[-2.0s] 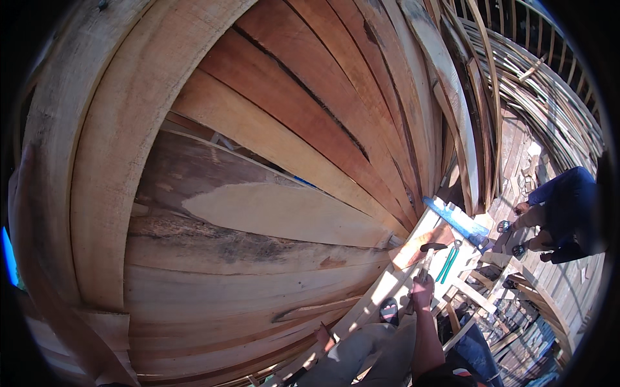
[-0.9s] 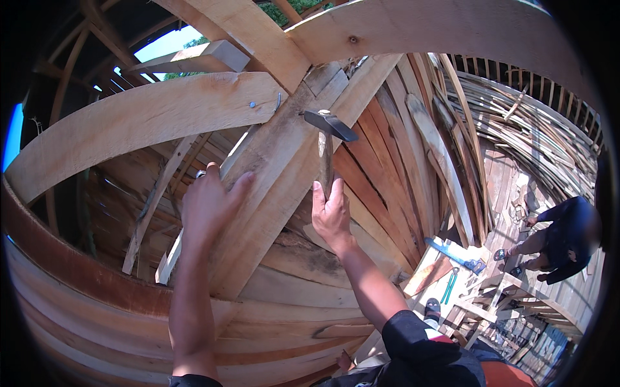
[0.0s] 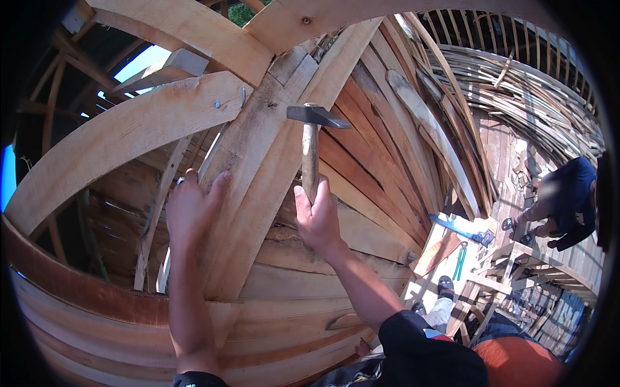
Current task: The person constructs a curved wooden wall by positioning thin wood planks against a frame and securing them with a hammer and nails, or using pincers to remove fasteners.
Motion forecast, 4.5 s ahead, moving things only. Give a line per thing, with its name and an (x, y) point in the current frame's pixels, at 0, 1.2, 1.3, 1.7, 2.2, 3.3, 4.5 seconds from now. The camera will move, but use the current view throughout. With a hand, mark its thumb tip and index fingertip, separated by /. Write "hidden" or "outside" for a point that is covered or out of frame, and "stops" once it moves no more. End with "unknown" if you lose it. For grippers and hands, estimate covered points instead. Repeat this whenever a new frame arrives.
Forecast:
hammer with wooden handle: (311, 143) (348, 139) (381, 167) (308, 120) (309, 139) (379, 139) (287, 125)
left hand: (226, 175)/(194, 181) (222, 175)/(186, 176) (226, 169)/(189, 168) (224, 168)/(185, 165) (219, 178)/(183, 175) (222, 175)/(185, 172) (221, 174)/(182, 170)
right hand: (299, 188)/(308, 184) (307, 190)/(322, 182) (313, 174)/(327, 171) (292, 166)/(302, 166) (299, 186)/(311, 183) (321, 171)/(328, 170) (289, 160)/(299, 160)

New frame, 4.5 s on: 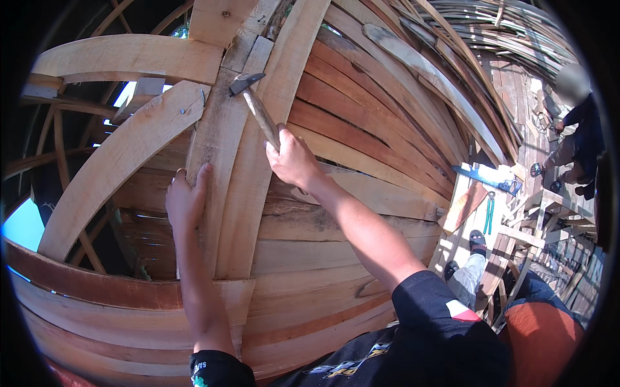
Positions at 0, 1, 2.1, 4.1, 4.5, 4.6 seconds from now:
hammer with wooden handle: (256, 106) hidden (348, 70) (343, 6) (338, 6) (284, 28)
left hand: (208, 166)/(181, 171) (210, 145)/(200, 140) (211, 135)/(207, 134) (211, 138)/(202, 137) stops
right hand: (266, 137)/(278, 135) (495, 309)/(497, 309) (346, 116)/(349, 110) (288, 51)/(300, 54) (296, 44)/(303, 51) (276, 62)/(286, 67)

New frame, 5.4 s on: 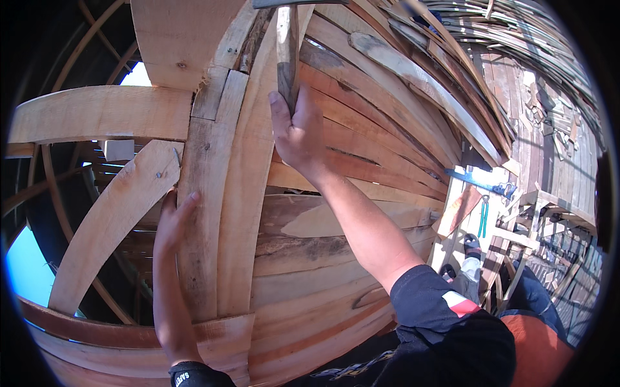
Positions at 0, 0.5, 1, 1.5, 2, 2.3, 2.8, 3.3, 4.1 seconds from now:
hammer with wooden handle: (287, 39) (250, 57) (246, 65) (253, 65) (281, 74) outside outside (223, 1) (478, 115)
left hand: (197, 194)/(188, 184) (194, 189)/(183, 179) (193, 195)/(185, 186) (189, 194)/(175, 185) (204, 191)/(189, 176) (209, 193)/(195, 175) (211, 194)/(206, 183) (209, 197)/(206, 189) (207, 201)/(196, 193)
right hand: (273, 95)/(285, 98) (254, 96)/(269, 98) (260, 107)/(275, 108) (267, 103)/(282, 104) (279, 99)/(303, 83) (321, 53)/(321, 39) outside outside (469, 113)/(471, 117)

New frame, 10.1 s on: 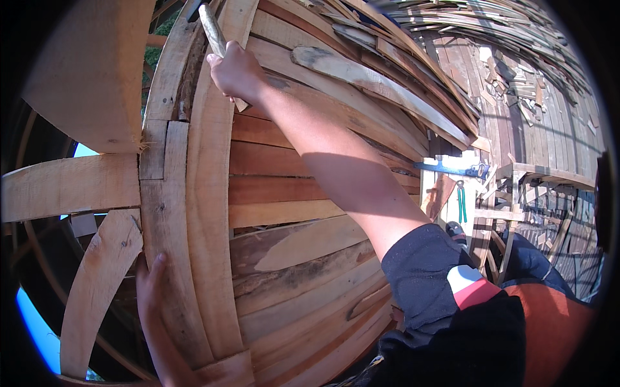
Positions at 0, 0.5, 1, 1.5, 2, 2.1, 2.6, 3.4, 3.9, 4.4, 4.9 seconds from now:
hammer with wooden handle: (212, 29) (202, 31) (210, 26) (242, 15) outside (234, 6) (255, 11) (231, 17) (234, 20) (233, 24) (214, 30)
right hand: (211, 59)/(227, 55) (204, 60)/(218, 60) (224, 59)/(234, 51) (248, 38)/(260, 33) (254, 23)/(262, 20) (256, 30)/(260, 25) (276, 35)/(279, 34) (238, 36)/(245, 26) (247, 42)/(254, 33) (240, 53)/(252, 48) (208, 51)/(221, 60)

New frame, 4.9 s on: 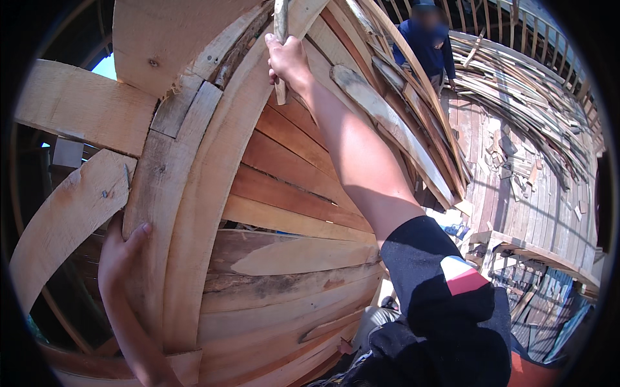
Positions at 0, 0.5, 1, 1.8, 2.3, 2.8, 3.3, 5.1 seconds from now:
hammer with wooden handle: (281, 17) (295, 21) (287, 28) (301, 125) (325, 50) (260, 77) (262, 78) (247, 87)
right hand: (266, 35)/(273, 49) (267, 37)/(272, 52) (275, 37)/(273, 54) (306, 145)/(309, 162) (317, 54)/(303, 78) (259, 105)/(261, 125) (246, 124)/(250, 137) (249, 114)/(265, 120)

